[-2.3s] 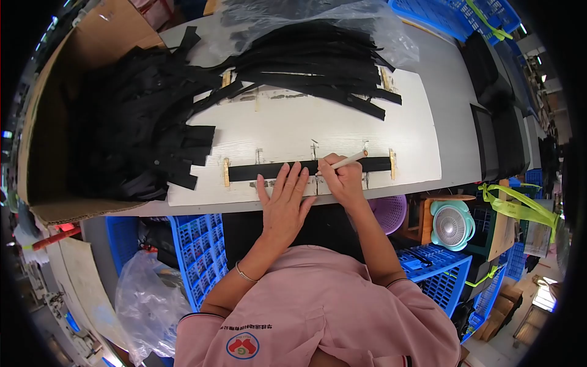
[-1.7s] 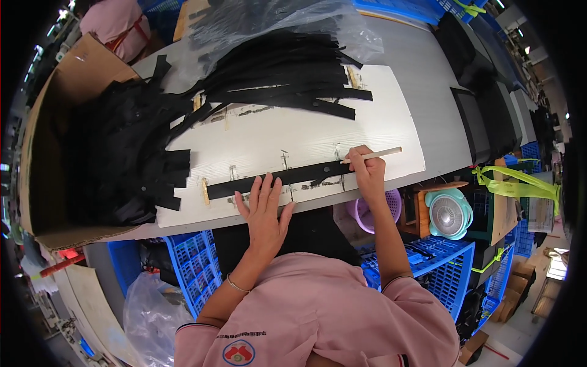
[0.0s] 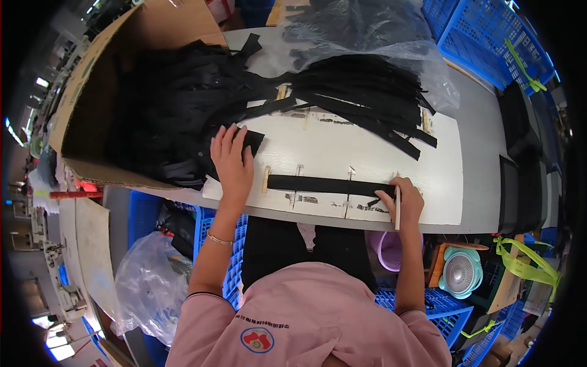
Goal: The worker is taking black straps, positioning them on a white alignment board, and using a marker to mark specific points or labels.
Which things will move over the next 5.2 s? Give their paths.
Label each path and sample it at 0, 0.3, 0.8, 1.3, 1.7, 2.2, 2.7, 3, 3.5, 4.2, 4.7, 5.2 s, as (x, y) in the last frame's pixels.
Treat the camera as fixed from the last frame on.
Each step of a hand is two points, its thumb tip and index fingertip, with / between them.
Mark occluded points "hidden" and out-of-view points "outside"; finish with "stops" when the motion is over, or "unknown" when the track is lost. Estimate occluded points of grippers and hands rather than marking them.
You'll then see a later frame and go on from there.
white marking pencil: (398, 204) (399, 174) (400, 213) (399, 180) (338, 132) (334, 134) (372, 200) (370, 227) (396, 232) (401, 230) (338, 185) (331, 185)
black zipper strap: (332, 185) (342, 148) (349, 146) stops
black zipper strap: hidden hidden (231, 141) (307, 176) (307, 176) (307, 176) (307, 176) (315, 173) (339, 187) (340, 192) stops
left hand: (250, 152)/(251, 136) (238, 139)/(244, 131) (277, 152)/(281, 146) (324, 164)/(321, 145) (310, 164)/(302, 143) (310, 164)/(301, 144) (309, 163)/(301, 144) (311, 178)/(307, 158) (322, 212)/(315, 182) (294, 212)/(283, 184) (299, 211)/(291, 185) unknown
right hand: (381, 190)/(393, 184) (385, 161)/(398, 156) (396, 192)/(401, 186) (380, 161)/(375, 150) (318, 129)/(313, 134) (313, 131)/(313, 137) (357, 181)/(356, 172) (365, 216)/(369, 198) (390, 220)/(402, 201) (395, 212)/(401, 196) (315, 179)/(311, 179) (309, 180)/(308, 182)

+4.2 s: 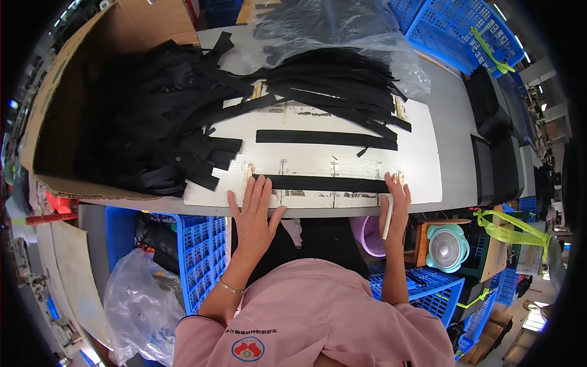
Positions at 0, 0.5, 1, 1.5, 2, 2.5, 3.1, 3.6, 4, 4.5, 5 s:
white marking pencil: (389, 213) (324, 176) (317, 176) (316, 180) (353, 181) (364, 179) (360, 180) (398, 181) stops
right hand: (381, 197)/(385, 180) (300, 173)/(295, 173) (294, 174)/(292, 176) (293, 180)/(293, 185) (329, 177)/(323, 183) (345, 173)/(341, 178) (341, 176)/(338, 183) (378, 176)/(369, 182) (386, 173)/(380, 179) (383, 174)/(379, 179) (382, 178)/(379, 186)

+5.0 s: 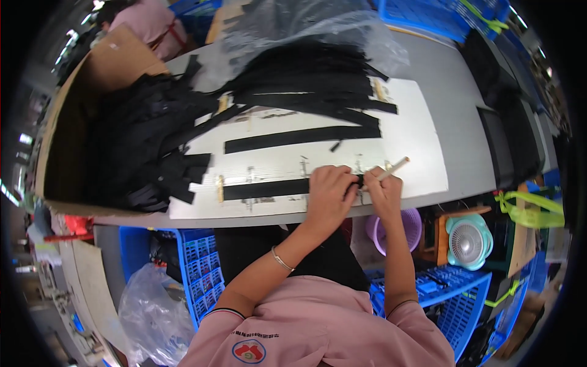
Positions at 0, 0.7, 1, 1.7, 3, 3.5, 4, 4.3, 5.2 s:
white marking pencil: (386, 173) (409, 177) (405, 175) (357, 220) (394, 215) (292, 183) (288, 185) (287, 187) (344, 180)
black zipper strap: (188, 134) (188, 134) (193, 139) (267, 192) (311, 190) (305, 190) stops
left hand: (352, 189)/(352, 177) (278, 141)/(277, 131) (209, 134)/(204, 127) (308, 189)/(308, 181) (268, 217)/(252, 193) (268, 217)/(252, 192) (270, 217)/(251, 192) (269, 217)/(250, 192) (265, 217)/(249, 193)
right hand: (368, 172)/(367, 182) (392, 167)/(383, 176) (389, 165)/(380, 173) (350, 201)/(348, 184) (387, 194)/(389, 176) (268, 180)/(263, 181) (266, 184)/(265, 184) (265, 186)/(263, 190) (320, 175)/(317, 179)

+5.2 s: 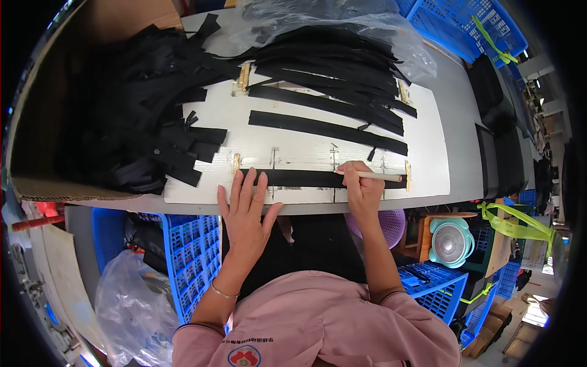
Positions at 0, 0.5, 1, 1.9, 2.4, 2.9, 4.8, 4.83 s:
white marking pencil: (369, 174) (361, 177) (361, 176) (410, 176) (410, 178) (417, 184) (401, 216) (401, 215)
left hand: (277, 206)/(264, 177) (321, 192)/(321, 181) (321, 187)/(322, 182) (348, 189)/(351, 183) (370, 188)/(371, 181) (359, 198)/(364, 179) (293, 199)/(290, 179) (291, 204)/(286, 181)
right hand: (346, 166)/(340, 170) (341, 169)/(337, 173) (339, 172)/(337, 181) (394, 167)/(384, 173) (393, 170)/(384, 179) (400, 176)/(389, 186) (398, 196)/(401, 182) (399, 196)/(402, 182)

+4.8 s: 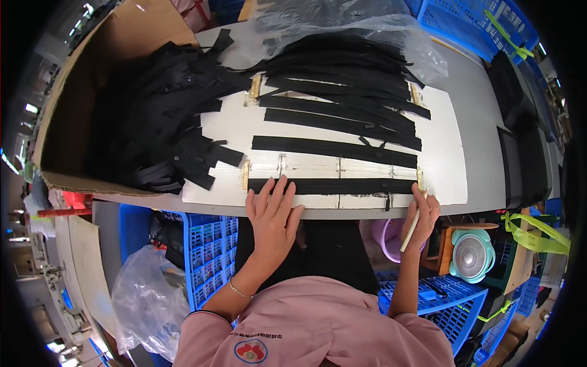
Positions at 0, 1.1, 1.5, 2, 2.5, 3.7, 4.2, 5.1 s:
white marking pencil: (414, 223) (324, 174) (321, 175) (320, 177) (380, 174) (376, 161) (409, 194) (414, 208)
left hand: (298, 208)/(293, 186) (295, 201)/(276, 174) unknown
right hand: (412, 203)/(415, 188) (298, 169)/(293, 168) (293, 170)/(292, 169) (293, 177)/(291, 181) (359, 165)/(352, 170) (354, 164)/(351, 170) (404, 182)/(405, 164) (413, 189)/(418, 174)

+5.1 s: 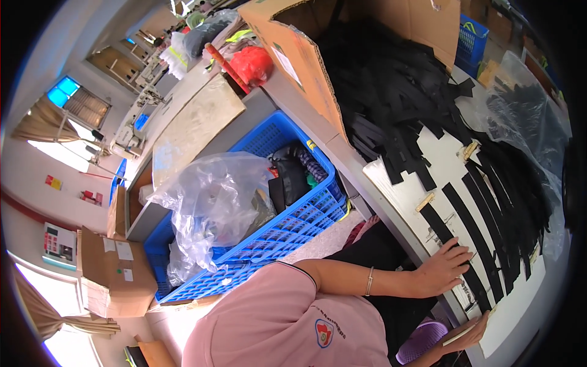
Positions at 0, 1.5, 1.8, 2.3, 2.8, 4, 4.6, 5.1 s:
white marking pencil: (464, 331) (471, 336) (487, 314) (486, 313) (487, 315) (491, 322) (452, 308) (451, 318)
black zipper strap: hidden hidden hidden hidden hidden (402, 129) (443, 239) (448, 244)
left hand: (457, 282)/(465, 267) (472, 290)/(476, 287) (472, 292)/(476, 289) (471, 294)/(477, 290) (472, 294)/(478, 291) (411, 170)/(417, 165) (469, 279)/(477, 274) (457, 263)/(466, 260)
right hand: (477, 318)/(488, 311) (482, 314)/(487, 310) (487, 295)/(484, 295) (486, 294)/(481, 296) (484, 299)/(477, 300) (490, 304)/(483, 303) (458, 296)/(476, 289) (457, 303)/(475, 300)

